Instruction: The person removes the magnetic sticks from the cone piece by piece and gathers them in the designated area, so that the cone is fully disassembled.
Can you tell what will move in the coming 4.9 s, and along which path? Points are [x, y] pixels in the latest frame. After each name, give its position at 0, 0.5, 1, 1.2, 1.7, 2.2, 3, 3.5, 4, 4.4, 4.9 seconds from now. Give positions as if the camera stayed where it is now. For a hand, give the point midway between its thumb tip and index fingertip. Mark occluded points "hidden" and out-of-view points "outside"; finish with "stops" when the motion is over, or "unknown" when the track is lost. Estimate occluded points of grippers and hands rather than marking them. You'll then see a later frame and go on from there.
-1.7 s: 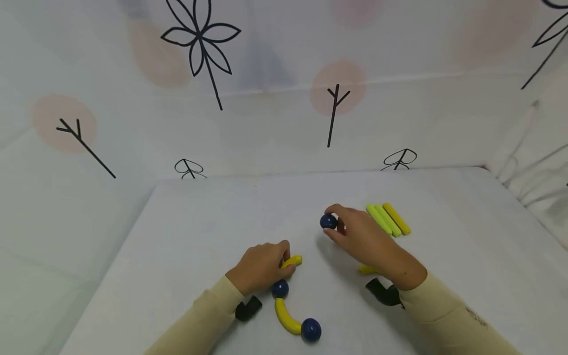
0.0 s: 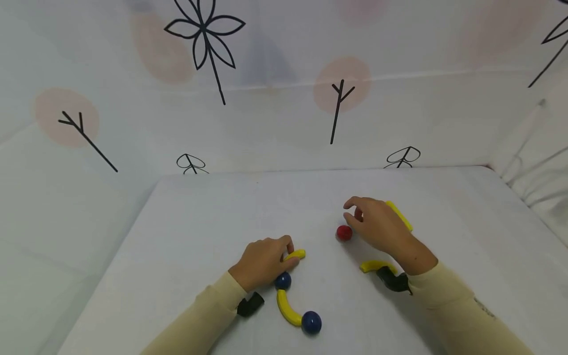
curved yellow magnetic stick: [290, 258] [290, 260] [300, 260] [307, 261] [313, 262] [312, 260] [338, 234] [373, 243] [377, 251] [375, 253] [375, 256]
dark blue magnetic ball: [283, 281] [284, 282] [288, 274] [288, 272] [290, 269] stops
curved yellow magnetic stick: [287, 311] [286, 310] [285, 308] [282, 301] [278, 294] stops
dark blue magnetic ball: [311, 322] [311, 322] [306, 326] [298, 325] [288, 318] stops
left hand: [303, 260] [294, 271] [299, 279] [304, 276] stops
right hand: [353, 216] [317, 252] [310, 266] [312, 266] [317, 267] [318, 266] [345, 240] [377, 248] [379, 256] stops

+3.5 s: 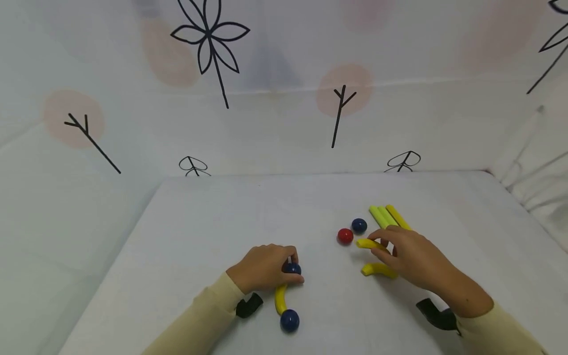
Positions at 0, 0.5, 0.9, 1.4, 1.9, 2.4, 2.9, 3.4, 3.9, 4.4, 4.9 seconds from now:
curved yellow magnetic stick: [374, 246] [377, 254] [376, 256] stops
dark blue magnetic ball: [293, 270] [292, 270] [293, 270] [293, 269] [296, 269] [297, 270] [303, 271] [306, 272] [306, 267] [314, 239] [346, 215]
left hand: [307, 277] [307, 276] [307, 275] [307, 275] [311, 274] [293, 289] stops
right hand: [377, 252] [379, 259] [381, 260] [381, 259] [375, 248] [326, 265] [308, 276] [308, 279] [308, 273] [318, 243] [352, 215]

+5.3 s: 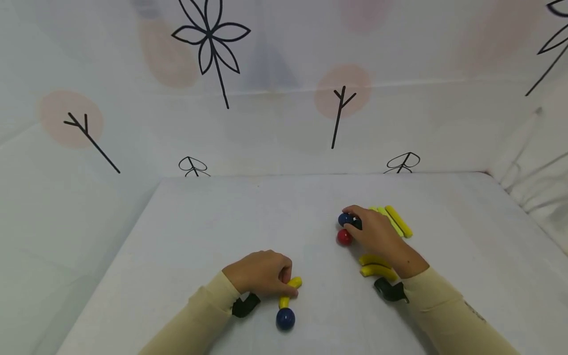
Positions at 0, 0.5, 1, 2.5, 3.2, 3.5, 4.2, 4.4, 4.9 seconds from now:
dark blue magnetic ball: [346, 220] [345, 220] [332, 228] stops
curved yellow magnetic stick: [288, 292] [288, 292] [288, 291] [302, 272] [302, 276] [315, 283] [322, 292] stops
dark blue magnetic ball: [286, 319] [285, 318] [286, 318] [298, 299] [298, 300] [298, 298] [299, 291] stops
left hand: [298, 292] [298, 292] [299, 291] [314, 270] [303, 298] [304, 302] [309, 296] stops
right hand: [352, 220] [352, 220] [351, 220] [316, 302] [313, 286] [318, 290] [325, 302] stops

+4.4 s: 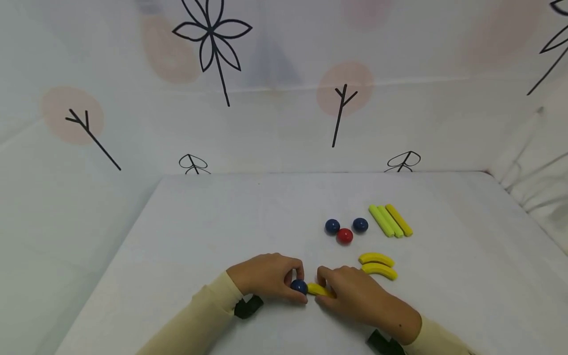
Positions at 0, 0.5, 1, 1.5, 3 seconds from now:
curved yellow magnetic stick: [322, 290] [322, 290] [323, 290] [323, 291] [378, 282]
dark blue magnetic ball: [299, 289] [298, 288] [296, 286] [294, 283] [310, 255]
left hand: [311, 294] [310, 293] [309, 292] [308, 289] [322, 262]
right hand: [326, 300] [325, 299] [327, 299] [326, 299] [382, 290]

